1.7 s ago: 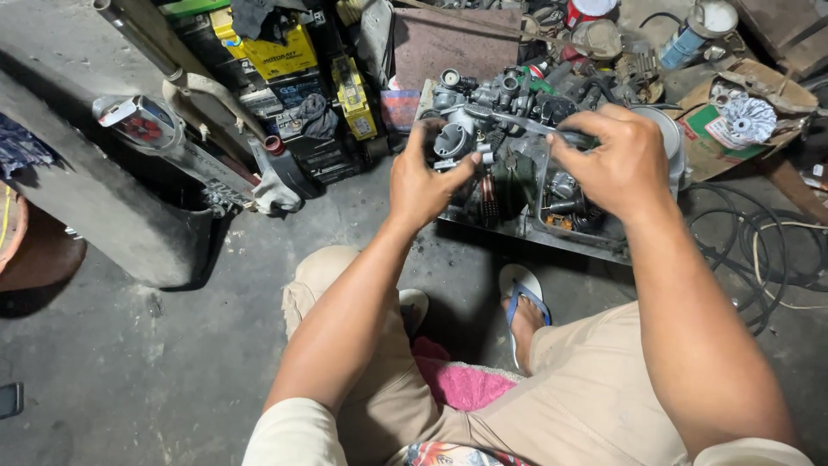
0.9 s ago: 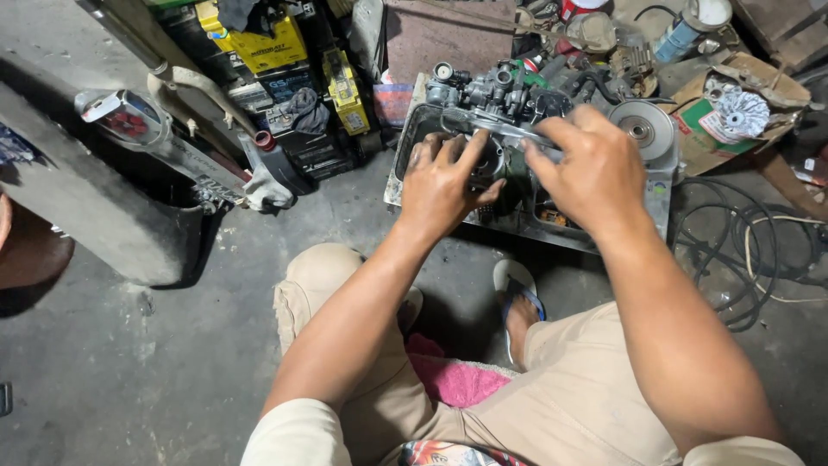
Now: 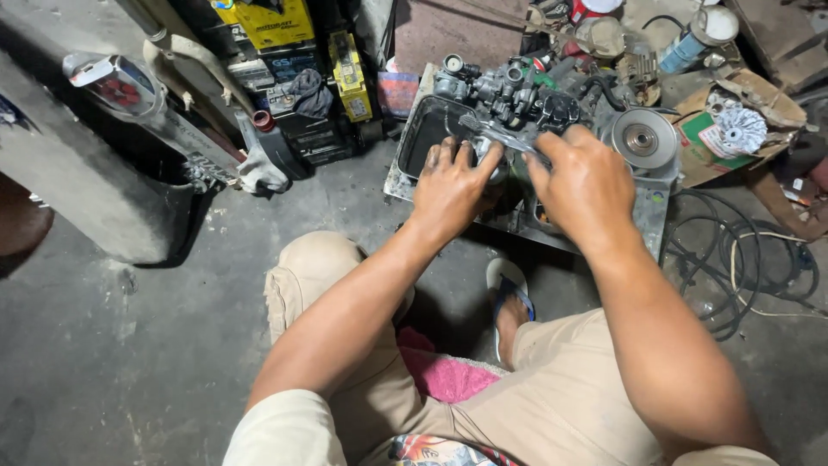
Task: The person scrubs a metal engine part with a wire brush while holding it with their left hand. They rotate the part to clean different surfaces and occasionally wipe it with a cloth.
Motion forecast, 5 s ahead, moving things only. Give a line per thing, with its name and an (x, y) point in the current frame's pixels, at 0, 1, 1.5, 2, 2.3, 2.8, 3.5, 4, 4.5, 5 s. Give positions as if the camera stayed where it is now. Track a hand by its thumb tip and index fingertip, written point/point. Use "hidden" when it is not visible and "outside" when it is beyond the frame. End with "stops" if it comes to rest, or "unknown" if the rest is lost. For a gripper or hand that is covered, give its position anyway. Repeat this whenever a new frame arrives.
silver metal carburetor: (486, 158) (497, 151) (476, 137) (459, 135) (444, 146) (424, 125) (412, 121) (410, 120) (424, 124) (419, 127)
green-handled wire brush: (515, 142) (565, 143) (562, 131) (545, 159) (534, 173) (539, 173) (477, 175) (499, 177) (495, 161) (491, 162)
left hand: (489, 201)/(495, 146) (495, 204)/(502, 150) (498, 158)/(457, 123) (432, 139)/(427, 129) (405, 135)/(425, 140) (450, 117)/(414, 116) (405, 107)/(420, 124) (411, 109)/(404, 126) (431, 118)/(408, 130) (420, 118)/(406, 132)
right hand: (529, 162)/(538, 150) (571, 155)/(577, 149) (593, 152)/(593, 137) (556, 169)/(558, 159) (539, 181)/(543, 174) (543, 191)/(547, 183) (468, 200)/(470, 198) (505, 197)/(508, 182) (508, 178)/(509, 167) (503, 179)/(503, 170)

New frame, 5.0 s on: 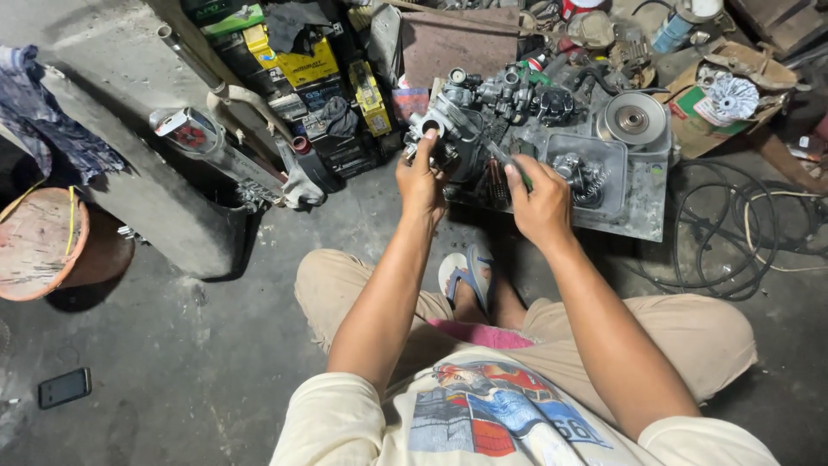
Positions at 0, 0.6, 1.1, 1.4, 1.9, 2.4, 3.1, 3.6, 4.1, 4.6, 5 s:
silver metal carburetor: (437, 133) (437, 131) (437, 133) (442, 134) (439, 141) (434, 144) (437, 145) (441, 146) (444, 145) (448, 145) (460, 150)
green-handled wire brush: (499, 154) (504, 150) (508, 153) (509, 141) (517, 145) (510, 146) stops
left hand: (438, 127)/(426, 139) (443, 129)/(418, 135) (442, 132)/(413, 136) (451, 135)/(417, 134) (455, 147)/(414, 134) (455, 153)/(410, 135) (459, 156)/(413, 138) (464, 162)/(413, 135) (472, 156)/(417, 134) (465, 174)/(415, 131) (467, 183)/(436, 135)
right hand: (511, 167)/(510, 160) (517, 167)/(516, 161) (521, 167)/(518, 161) (523, 152)/(521, 147) (534, 157)/(533, 153) (535, 154)/(535, 155) (532, 159)/(533, 160) (533, 161)/(530, 161) (520, 165)/(522, 161) (518, 167)/(523, 163) (524, 162)/(527, 159)

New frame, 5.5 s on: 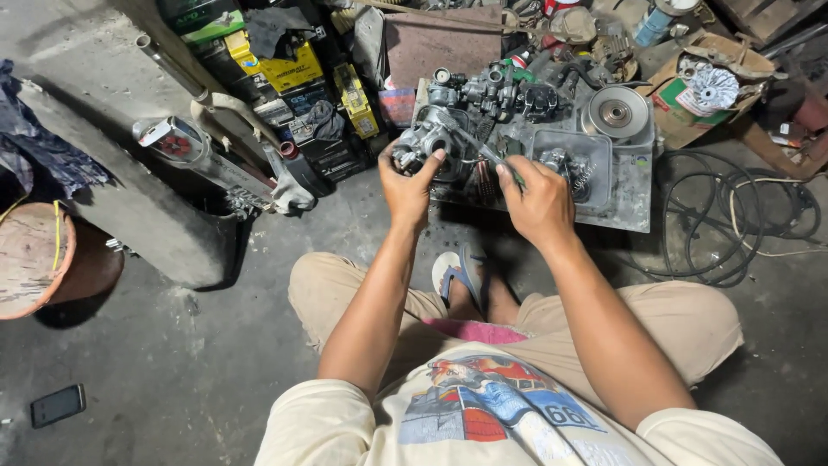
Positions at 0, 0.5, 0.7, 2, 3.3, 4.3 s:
green-handled wire brush: (489, 154) (516, 160) (526, 155) (481, 152) stops
left hand: (440, 151)/(399, 142) (420, 138)/(404, 146) (417, 129)/(417, 138) (419, 132)/(425, 142) (420, 125)/(413, 139) (423, 126)/(415, 145)
right hand: (502, 171)/(505, 164) (523, 169)/(521, 168) (535, 165)/(529, 165) (496, 170)/(499, 163) (505, 170)/(506, 162) (503, 173)/(505, 165)

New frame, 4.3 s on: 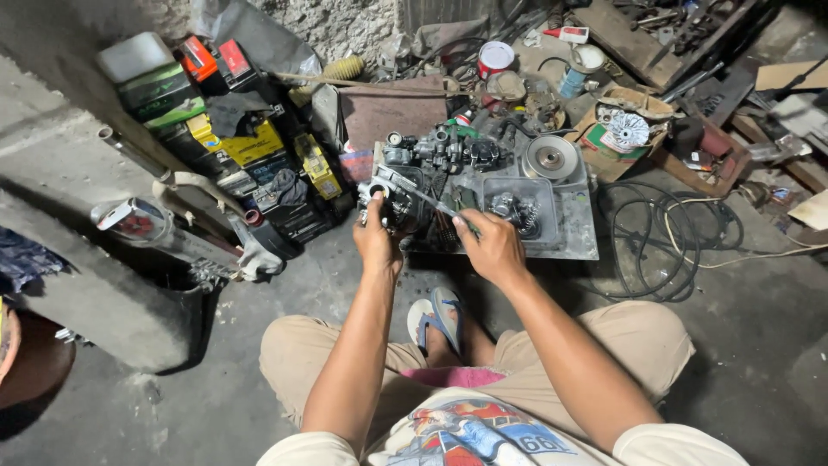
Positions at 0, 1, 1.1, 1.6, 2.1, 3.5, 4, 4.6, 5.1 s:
left hand: (380, 189)/(376, 205) (379, 184)/(383, 195) (374, 182)/(380, 193) (379, 183)/(375, 195) (397, 189)/(379, 200) (373, 187)/(382, 193) (389, 193)/(382, 195) (399, 194)/(368, 191) (417, 204)/(361, 185)
right hand: (459, 223)/(460, 215) (459, 213)/(458, 208) (460, 214)/(459, 210) (461, 210)/(461, 206) (455, 204)/(455, 200) (451, 212)/(448, 214) (451, 206)/(449, 207) (453, 211)/(453, 210) (459, 209)/(460, 207)

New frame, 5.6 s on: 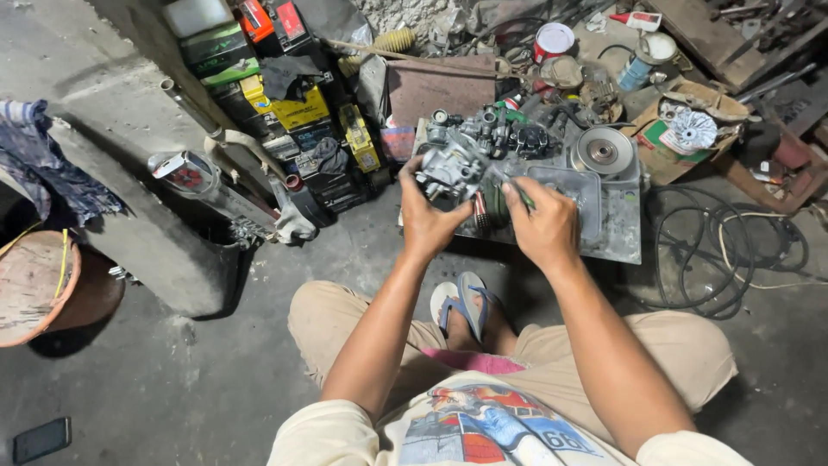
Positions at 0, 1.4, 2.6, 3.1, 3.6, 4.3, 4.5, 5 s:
green-handled wire brush: (501, 176) (499, 158) (497, 173) (496, 171) (489, 173) stops
left hand: (468, 202)/(419, 157) (448, 203)/(459, 163) (443, 191)/(416, 143) (453, 199)/(426, 150) (449, 195)/(419, 148) (457, 202)/(426, 153) stops
right hand: (508, 188)/(510, 184) (513, 164)/(517, 158) (517, 192)/(520, 185) (516, 189)/(514, 186) (509, 193)/(509, 186) stops

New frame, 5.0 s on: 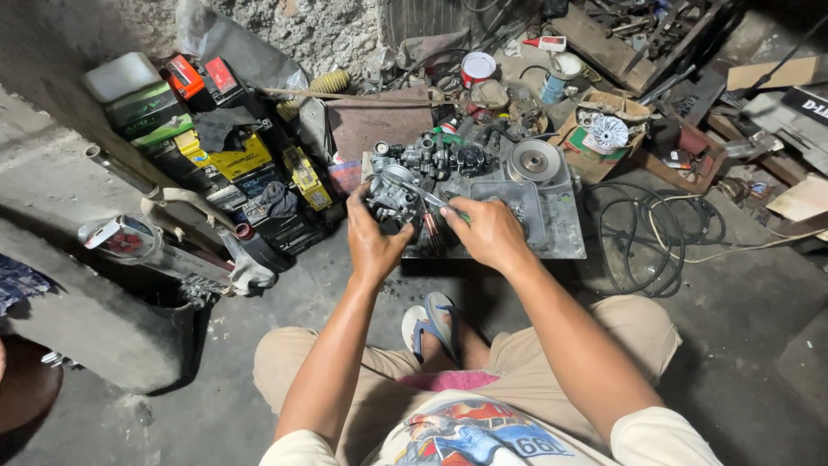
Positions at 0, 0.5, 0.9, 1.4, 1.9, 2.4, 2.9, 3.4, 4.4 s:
silver metal carburetor: (393, 198) (392, 198) (397, 200) (396, 202) (392, 201) (397, 200) (385, 189) (368, 169) (384, 152)
green-handled wire brush: (431, 198) (431, 199) (433, 202) (431, 203) (430, 204) (444, 206) (447, 193) (432, 174) (430, 147)
left hand: (405, 227)/(367, 185) (405, 227)/(366, 186) (410, 230)/(372, 190) (409, 232)/(370, 191) (406, 230)/(365, 190) (411, 231)/(374, 188) (401, 218)/(354, 170) (385, 202)/(336, 153) (396, 185)/(350, 145)
right hand: (449, 215)/(450, 208) (450, 216)/(451, 210) (448, 217)/(450, 210) (449, 217)/(450, 212) (451, 219)/(448, 216) (463, 222)/(462, 211) (464, 209)/(466, 202) (448, 189)/(450, 186) (446, 159)/(452, 155)

